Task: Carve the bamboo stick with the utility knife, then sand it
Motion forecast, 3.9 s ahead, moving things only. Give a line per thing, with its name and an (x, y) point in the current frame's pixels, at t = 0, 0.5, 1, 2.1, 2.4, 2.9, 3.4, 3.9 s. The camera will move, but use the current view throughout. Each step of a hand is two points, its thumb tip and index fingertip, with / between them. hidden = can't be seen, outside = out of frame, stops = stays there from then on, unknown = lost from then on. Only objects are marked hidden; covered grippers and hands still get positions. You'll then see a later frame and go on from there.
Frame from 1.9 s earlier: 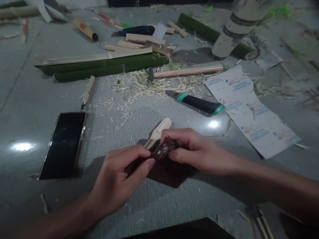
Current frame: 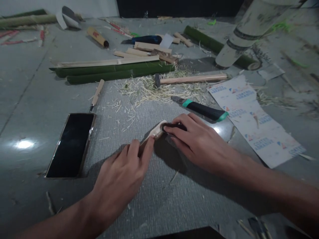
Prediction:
dark red sandpaper: (171, 126) (171, 129) (166, 134) (173, 125) (174, 124) (171, 128) (168, 130) (170, 126)
pale carved bamboo stick: (154, 135) (155, 135) (155, 136) (155, 137) (156, 137) (153, 143) stops
left hand: (127, 158)/(150, 138) (139, 154)/(150, 140) (142, 154)/(150, 141) (142, 154)/(151, 141) (142, 155)/(151, 142) (145, 152)/(153, 150) stops
right hand: (173, 137)/(164, 131) (171, 142)/(161, 135) (169, 143)/(159, 134) (172, 141)/(162, 133) (172, 141)/(161, 132) (171, 142)/(160, 132) (170, 141)/(158, 132) (169, 141)/(157, 132)

